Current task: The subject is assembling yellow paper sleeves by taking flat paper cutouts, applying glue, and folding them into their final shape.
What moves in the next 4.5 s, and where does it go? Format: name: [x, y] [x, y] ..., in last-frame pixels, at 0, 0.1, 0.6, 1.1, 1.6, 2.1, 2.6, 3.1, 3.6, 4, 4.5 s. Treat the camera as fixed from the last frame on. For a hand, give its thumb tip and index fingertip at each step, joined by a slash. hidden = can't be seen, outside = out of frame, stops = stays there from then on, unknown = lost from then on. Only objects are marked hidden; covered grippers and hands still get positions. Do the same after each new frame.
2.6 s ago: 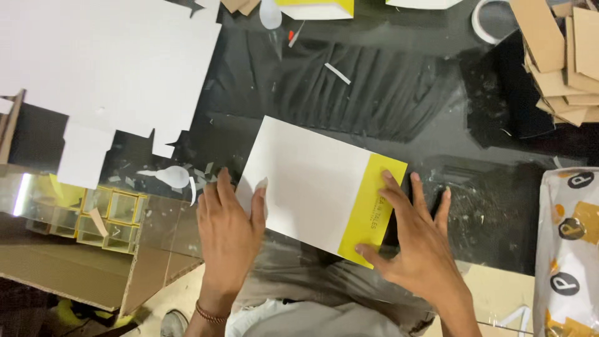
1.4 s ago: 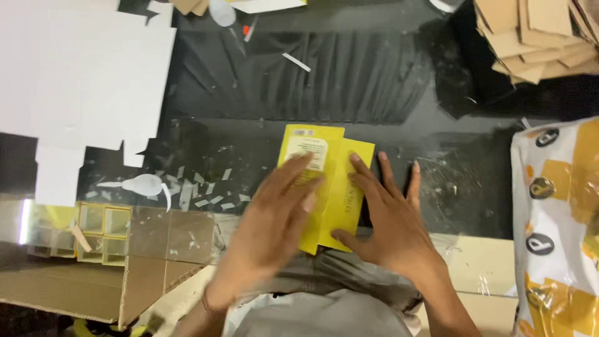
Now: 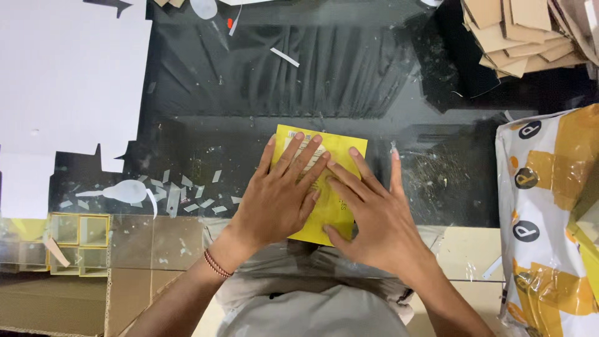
yellow printed paper sleeve: [318, 185] [317, 186] [316, 186] [314, 188] [313, 189] [314, 190] [324, 199] [330, 195] [329, 189] [330, 192] [337, 195]
left hand: [320, 190]/[327, 153] [320, 190]/[323, 152] [317, 193]/[319, 149] [317, 196]/[318, 154] [316, 195]/[319, 153] [291, 188]/[274, 162] [277, 206]/[264, 175] [299, 200]/[300, 203] [325, 201]/[312, 207] [338, 209]/[320, 212] [338, 218]/[351, 235]
right hand: [323, 228]/[328, 177] [318, 227]/[327, 170] [314, 232]/[325, 155] [304, 264]/[316, 204] [310, 300]/[307, 263] [338, 210]/[358, 172] [374, 192]/[404, 150] [400, 199]/[404, 198] [384, 216]/[388, 202] [389, 223]/[386, 202] [380, 227]/[382, 214]

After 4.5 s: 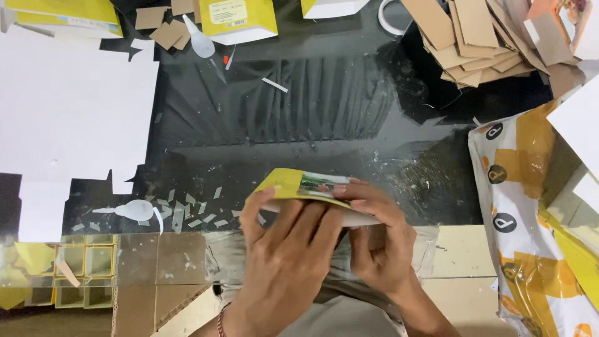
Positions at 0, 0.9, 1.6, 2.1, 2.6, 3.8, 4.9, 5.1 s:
yellow printed paper sleeve: [315, 192] [308, 211] [307, 203] [298, 202] [289, 204] [297, 222] [313, 207] [310, 201]
left hand: [316, 210]/[329, 224] [309, 242]/[326, 233] [275, 232]/[284, 227] [260, 216]/[278, 194] [260, 225]/[274, 206] [266, 239]/[284, 230] [277, 234]/[277, 237] [276, 220]/[279, 227]
right hand: [356, 218]/[355, 206] [343, 248]/[337, 212] [364, 209]/[370, 183] [355, 212]/[359, 198] [350, 233]/[347, 198] [342, 227]/[331, 231] [346, 220]/[361, 224] [346, 215]/[349, 199]

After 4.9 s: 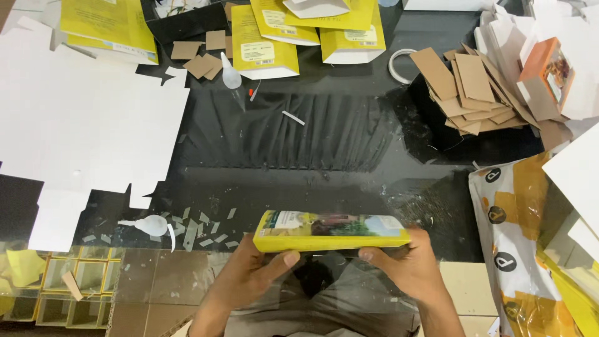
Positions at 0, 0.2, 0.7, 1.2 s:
yellow printed paper sleeve: [331, 233] [328, 227] [325, 221] [327, 209]
left hand: [298, 257]/[296, 260] [298, 243]/[297, 251] [294, 223]/[279, 249] [289, 224]/[292, 205]
right hand: [361, 248]/[375, 254] [361, 243]/[364, 229] [370, 225]/[364, 227] [377, 223]/[378, 210]

